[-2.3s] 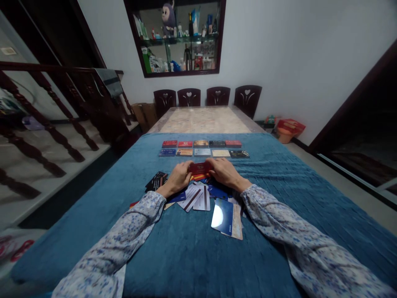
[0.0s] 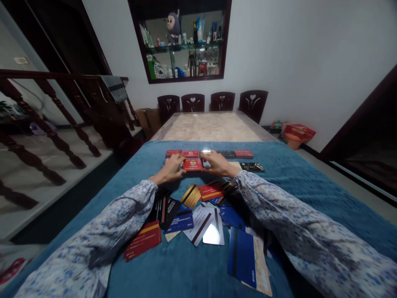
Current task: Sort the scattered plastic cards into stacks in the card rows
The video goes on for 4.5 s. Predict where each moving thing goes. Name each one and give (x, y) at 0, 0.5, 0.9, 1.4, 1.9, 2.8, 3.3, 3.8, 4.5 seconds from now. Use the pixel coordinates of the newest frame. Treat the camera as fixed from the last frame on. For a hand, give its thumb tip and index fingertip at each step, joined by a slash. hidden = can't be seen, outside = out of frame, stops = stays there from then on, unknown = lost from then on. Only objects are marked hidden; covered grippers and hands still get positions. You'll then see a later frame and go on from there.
red card with gold emblem: (193, 165) (190, 155) stops
left hand: (183, 171)/(187, 161) (183, 161)/(185, 154) (182, 158)/(185, 153) (183, 157)/(186, 155) (184, 158)/(186, 157) (183, 157)/(187, 150) (184, 157)/(187, 155) (190, 173)/(194, 175) (203, 192)/(204, 192)
right hand: (203, 170)/(201, 162) (198, 160)/(198, 154) (197, 158)/(197, 153) (197, 158)/(198, 154) (198, 158)/(198, 156) (197, 159)/(195, 150) (202, 154)/(201, 155) (212, 165)/(210, 168) (219, 186)/(216, 183)

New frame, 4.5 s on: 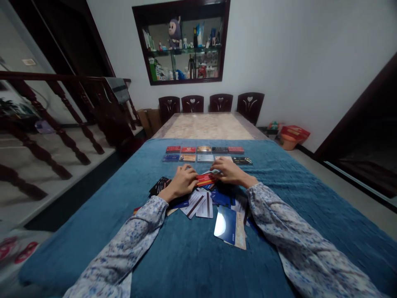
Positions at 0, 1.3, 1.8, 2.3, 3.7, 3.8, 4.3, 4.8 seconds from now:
red card with text and yellow stripe: (205, 179) (205, 177) (203, 175) (203, 175) (201, 171) (201, 171) (199, 172) (196, 170)
left hand: (198, 181)/(199, 181) (199, 182)/(201, 183) (192, 174)/(199, 172) (191, 174)/(198, 172) (192, 178)/(195, 165) (192, 179)/(196, 165) (191, 179)/(194, 167) (186, 177)/(190, 166)
right hand: (212, 175)/(210, 174) (213, 179)/(209, 180) (213, 171)/(207, 172) (213, 172)/(207, 168) (212, 175)/(205, 165) (212, 175)/(206, 165) (211, 176)/(206, 165) (205, 175)/(201, 165)

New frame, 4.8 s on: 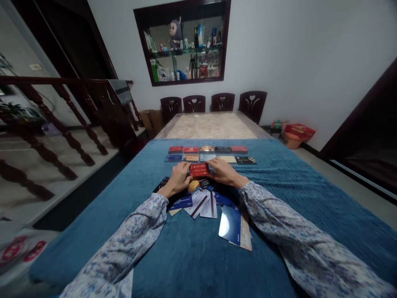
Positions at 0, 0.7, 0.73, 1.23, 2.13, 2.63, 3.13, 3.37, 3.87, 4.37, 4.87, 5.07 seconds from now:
red card with text and yellow stripe: (199, 170) (185, 163) (185, 163) (178, 157) (175, 150) stops
left hand: (190, 177)/(193, 166) (177, 171)/(180, 160) (177, 170)/(180, 160) (172, 164)/(175, 155) (168, 156)/(172, 151) (169, 154)/(172, 150) (170, 154)/(173, 150) (170, 153)/(173, 151) (170, 154)/(173, 153) (170, 153)/(172, 148) (170, 154)/(172, 153) (172, 157)/(175, 158)
right hand: (208, 175)/(204, 165) (193, 168)/(190, 161) (193, 168)/(190, 160) (188, 161)/(186, 156) (182, 154)/(184, 151) (181, 153)/(183, 150) (181, 153)/(184, 151) (181, 153)/(184, 151) (182, 153)/(183, 151) (182, 152)/(182, 147) (184, 149)/(184, 151) (186, 152)/(187, 154)

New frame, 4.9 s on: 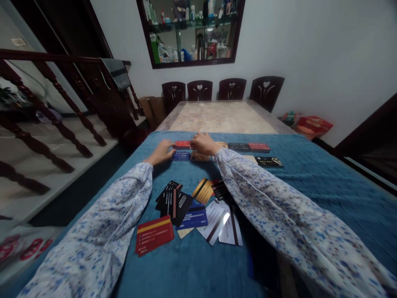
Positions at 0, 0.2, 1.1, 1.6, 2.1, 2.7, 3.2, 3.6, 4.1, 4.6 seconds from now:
black card with white text: (221, 190) (221, 190) (221, 190) (224, 187) (224, 187) (225, 184) (223, 179) (219, 177) (220, 180) (218, 181)
left hand: (174, 150)/(177, 148) (177, 154)/(180, 155) (204, 177)/(207, 179) (220, 195)/(219, 188) (219, 195)/(219, 193) (214, 184)/(218, 184) (207, 180)/(214, 180) (207, 179)/(212, 175) (213, 182)/(216, 179) (205, 180)/(210, 180)
right hand: (191, 145)/(191, 147) (194, 148)/(195, 151) (223, 170)/(220, 171) (230, 187)/(225, 181) (233, 192)/(226, 184) (233, 179)/(226, 179) (230, 174)/(229, 175) (229, 173)/(225, 174) (225, 176)/(217, 176) (226, 176)/(219, 175)

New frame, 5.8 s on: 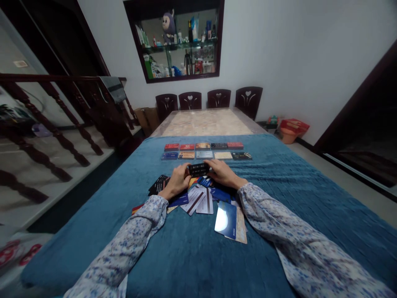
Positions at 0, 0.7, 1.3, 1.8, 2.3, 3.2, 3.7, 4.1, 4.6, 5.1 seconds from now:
black card with white text: (198, 170) (199, 169) (201, 169) (204, 165) (209, 157) (217, 145) (219, 140) stops
left hand: (188, 177)/(192, 166) (191, 176)/(193, 165) (194, 176)/(195, 167) (195, 173)/(197, 164) (200, 164)/(203, 156) (207, 152)/(211, 147) (209, 147)/(211, 144) (210, 148)/(211, 144) (212, 149)/(213, 146) (211, 149)/(214, 143)
right hand: (209, 173)/(202, 163) (209, 175)/(203, 162) (210, 175)/(206, 165) (211, 172)/(209, 162) (217, 164)/(214, 155) (223, 151)/(222, 146) (224, 147)/(223, 143) stops

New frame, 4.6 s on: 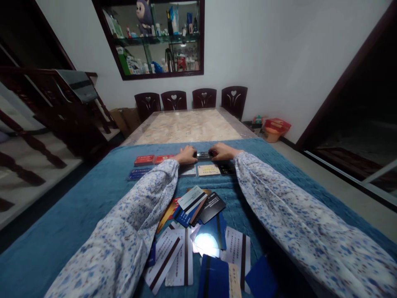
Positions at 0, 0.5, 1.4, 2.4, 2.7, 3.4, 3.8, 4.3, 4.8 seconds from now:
gray-blue card with magnetic stripe: (192, 199) (192, 199) (192, 199) (191, 197) (191, 198) (188, 197) (186, 193) (186, 187) (185, 184)
left hand: (196, 160)/(197, 156) (195, 161)/(199, 152) (190, 169)/(194, 162) (187, 207)/(187, 204) (189, 210)/(184, 209) (179, 202)/(180, 206) (175, 195)/(178, 200) (172, 192)/(181, 188) (172, 192)/(179, 177)
right hand: (214, 160)/(210, 157) (213, 160)/(208, 154) (207, 161)/(204, 164) (200, 192)/(192, 189) (203, 199)/(193, 197) (197, 194)/(192, 194) (195, 186)/(191, 187) (198, 185)/(191, 177) (199, 185)/(192, 175)

